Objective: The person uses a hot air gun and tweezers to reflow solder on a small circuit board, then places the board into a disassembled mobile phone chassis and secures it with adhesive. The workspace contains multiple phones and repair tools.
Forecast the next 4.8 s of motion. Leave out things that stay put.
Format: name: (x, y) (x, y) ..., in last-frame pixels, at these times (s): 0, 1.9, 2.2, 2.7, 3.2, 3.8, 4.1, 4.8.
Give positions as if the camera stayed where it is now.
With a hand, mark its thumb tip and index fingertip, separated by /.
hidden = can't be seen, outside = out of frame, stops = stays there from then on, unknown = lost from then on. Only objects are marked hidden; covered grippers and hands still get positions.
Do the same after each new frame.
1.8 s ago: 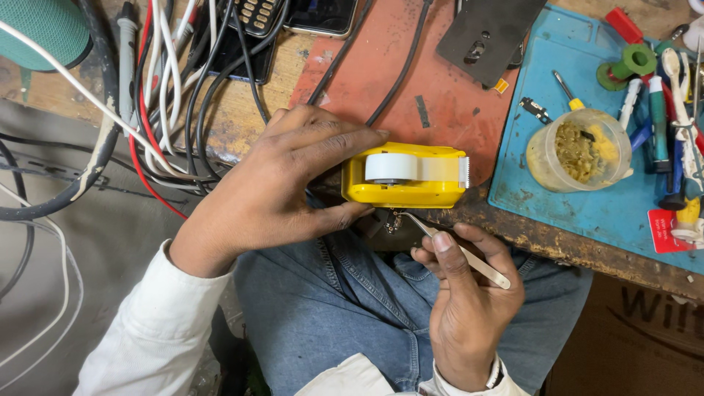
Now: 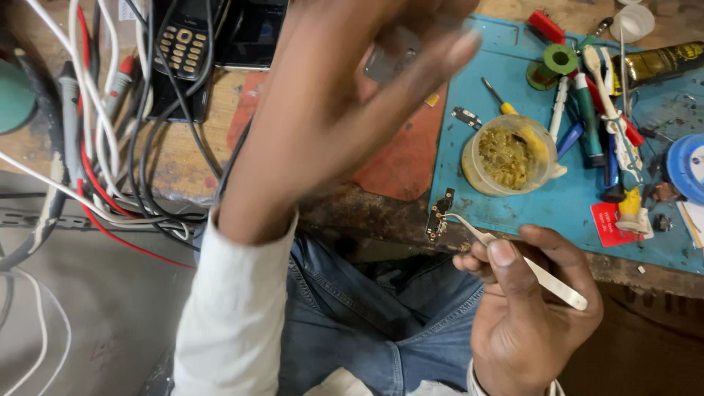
curved metal tweezers: (521, 261) hidden hidden (352, 71) (395, 188) (376, 77) (359, 73) (340, 68)
small black circuit board: (439, 216) (286, 175) (272, 179) (246, 195) (222, 198) (265, 155) (280, 87) (223, 119)
opened phone chassis with white battery: (290, 87) (290, 87) (310, 64) (325, 114) (358, 133) stops
black phone back cover: (394, 55) (394, 55) (394, 55) (394, 55) (394, 55) (375, 72) (380, 69) (359, 70)
left hand: (474, 89)/outside (306, 214)/(242, 124) (293, 214)/(227, 130) (264, 230)/(199, 150) (239, 234)/(173, 162) (277, 188)/(228, 106) (296, 119)/(241, 41) (249, 150)/(183, 77)
right hand: (507, 249)/(519, 234) (354, 16)/(379, 2) (331, 57)/(356, 20) (336, 130)/(360, 79) (349, 187)/(373, 152) (358, 133)/(379, 51) (362, 143)/(356, 51) (344, 135)/(321, 41)

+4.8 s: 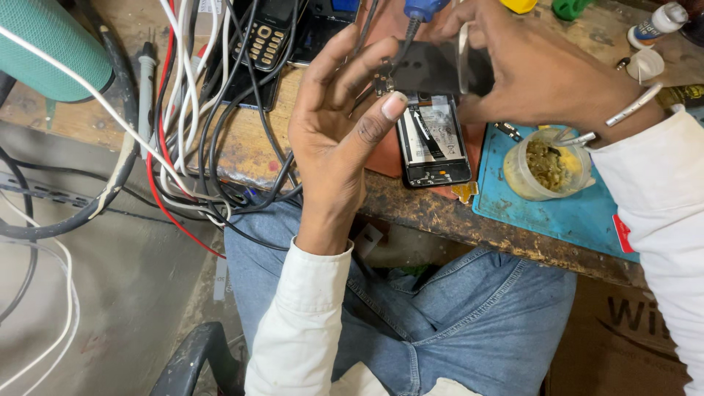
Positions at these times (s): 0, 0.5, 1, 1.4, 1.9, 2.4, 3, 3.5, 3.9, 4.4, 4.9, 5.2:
curved metal tweezers: (463, 55) (526, 152) (539, 208) (538, 229) (537, 254) (565, 309) (572, 300) (571, 292) (572, 280) (574, 263) (539, 220) (540, 218)
small black circuit board: (384, 80) (394, 170) (407, 218) (438, 233) (443, 250) (480, 288) (485, 277) (484, 253) (552, 324) (481, 219) (464, 180) (466, 181)
black phone back cover: (438, 69) (428, 88) stops
small amber tape scrap: (464, 192) (464, 192) (493, 202) hidden hidden hidden hidden hidden hidden hidden hidden hidden
left hand: (401, 109)/(357, 42) (402, 199)/(371, 132) (412, 251)/(377, 178) (438, 268)/(367, 162) (430, 271)/(380, 146) (341, 239)/(352, 245) (393, 254)/(385, 254) (411, 250)/(400, 243) (413, 247)/(404, 242) (409, 246)/(400, 242) (426, 193)/(412, 184) (450, 198)/(433, 170)
right hand: (451, 115)/(451, 31) (481, 168)/(510, 134) (506, 221)/(547, 198) (624, 223)/(624, 210) (531, 249)/(525, 244) (558, 296)/(583, 285) (575, 286)/(568, 289) (569, 286)/(569, 277) (583, 288)/(592, 283) (569, 245)/(576, 246) (525, 208)/(530, 198) (526, 209)/(532, 198)

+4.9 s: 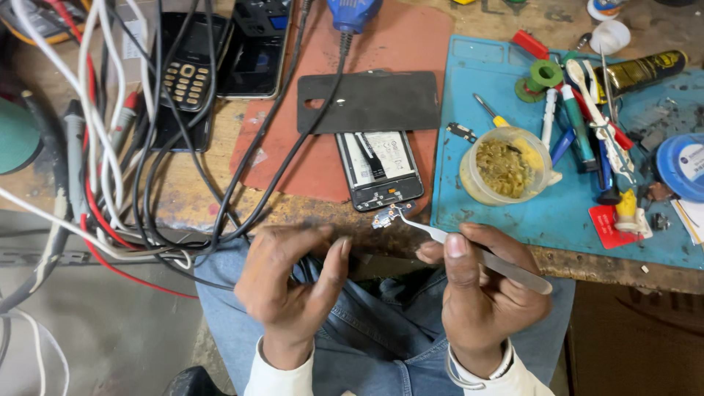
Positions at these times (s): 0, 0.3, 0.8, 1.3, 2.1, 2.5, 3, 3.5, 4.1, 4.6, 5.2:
curved metal tweezers: (479, 254) (480, 251) (476, 257) (469, 256) (419, 272) (388, 248) (434, 246) (453, 249) (479, 243) (475, 245) (472, 245)
small black circuit board: (391, 215) (392, 215) (387, 217) (377, 205) (360, 200) (356, 201) (366, 207) (353, 207) (361, 193) stops
left hand: (343, 238)/(321, 233) (378, 237)/(349, 209) (371, 237)/(355, 212) (355, 225)/(342, 206) (339, 220)/(327, 201) (337, 221)/(324, 203) (363, 244)/(331, 209) (338, 232)/(322, 213) (343, 213)/(333, 196) (346, 214)/(340, 193) (347, 208)/(341, 189)
right hand: (460, 241)/(467, 227) (463, 242)/(470, 227) (460, 246)/(465, 232) (456, 248)/(461, 232) (402, 271)/(405, 261) (387, 266)/(374, 257) (425, 253)/(432, 234) (442, 249)/(453, 230) (456, 232)/(486, 226) (453, 239)/(484, 228) (450, 236)/(479, 230)

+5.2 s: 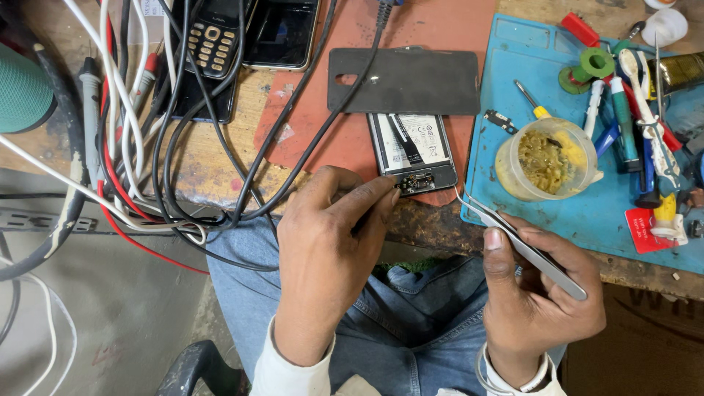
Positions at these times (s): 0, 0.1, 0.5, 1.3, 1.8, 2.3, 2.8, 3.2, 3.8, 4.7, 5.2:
curved metal tweezers: (521, 245) (522, 245) (539, 234) (457, 198) (432, 218) (453, 223) (451, 215) (444, 216) (440, 220) (435, 222) (430, 221)
small black circuit board: (415, 183) (415, 183) (411, 185) (411, 179) (406, 176) (408, 183) (406, 181) (403, 178) (398, 177) (393, 176) (391, 176)
left hand: (392, 197)/(387, 177) (391, 198)/(388, 178) (386, 207)/(379, 173) (386, 211)/(382, 181) (381, 210)/(385, 180) (390, 207)/(381, 180) (394, 203)/(395, 164) (393, 198)/(394, 154) (396, 193)/(390, 142) (393, 189)/(389, 141) (392, 190)/(383, 136)
right hand: (497, 234)/(530, 230) (497, 234)/(531, 229) (514, 225)/(536, 205) (444, 194)/(436, 164) (416, 212)/(410, 175) (448, 205)/(427, 161) (442, 203)/(418, 166) (438, 203)/(412, 170) (439, 209)/(408, 172) (432, 207)/(404, 169) (433, 212)/(400, 171)

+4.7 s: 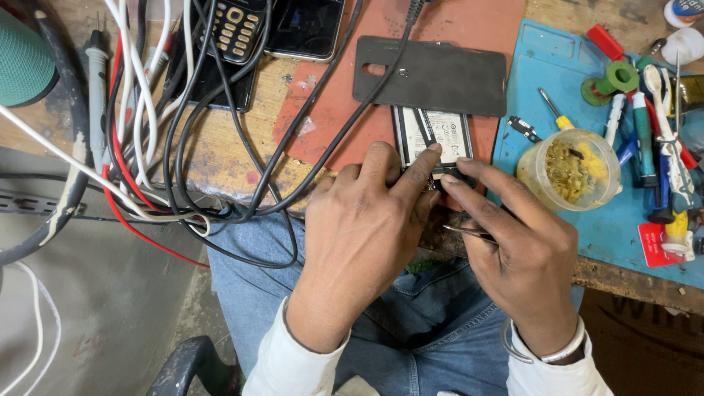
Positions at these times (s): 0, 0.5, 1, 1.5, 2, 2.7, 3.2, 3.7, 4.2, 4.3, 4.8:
curved metal tweezers: (475, 233) (470, 230) (469, 229) (466, 226) (462, 225) (471, 222) (492, 209) (479, 199) (471, 220) (471, 224) (524, 272)
small black circuit board: (436, 184) (434, 181) (434, 181) (433, 179) (431, 178) (435, 180) (443, 170) (442, 167) (419, 179) (418, 181) (432, 177)
left hand: (434, 197)/(434, 147) (433, 197)/(428, 142) (434, 199)/(428, 143) (433, 196)/(427, 141) (425, 197)/(415, 142) (420, 190)/(426, 152) (436, 152)/(445, 102) (446, 126)/(443, 61) (476, 166)/(476, 93) (476, 177)/(479, 102) (479, 195)/(476, 121)
right hand: (470, 217)/(448, 177) (471, 222)/(444, 179) (461, 216)/(443, 180) (466, 219)/(442, 175) (457, 214)/(434, 175) (463, 208)/(443, 166) (489, 172)/(465, 124) (483, 161)/(462, 103) (514, 194)/(508, 128) (515, 202)/(516, 130) (553, 226)/(565, 175)

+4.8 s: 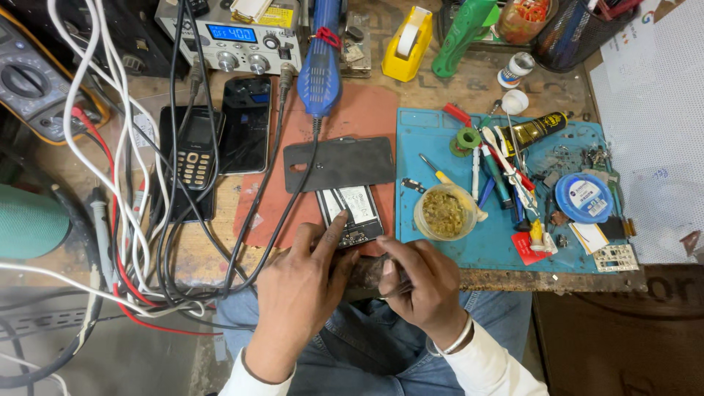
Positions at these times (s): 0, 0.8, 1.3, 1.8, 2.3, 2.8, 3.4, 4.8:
curved metal tweezers: (398, 291) (441, 192) stops
left hand: (352, 256)/(341, 215) (321, 242)/(305, 211) (308, 236)/(300, 221) (336, 266)/(317, 243) (332, 265)/(317, 241) (331, 264)/(315, 240) (330, 264)/(312, 239) (328, 261)/(307, 223)
right hand: (389, 267)/(389, 237) (363, 245)/(381, 217) (345, 234)/(364, 194) (346, 222)/(341, 204) (339, 211)/(330, 204) (337, 220)/(330, 201) (335, 221)/(327, 202) (330, 212)/(333, 180)

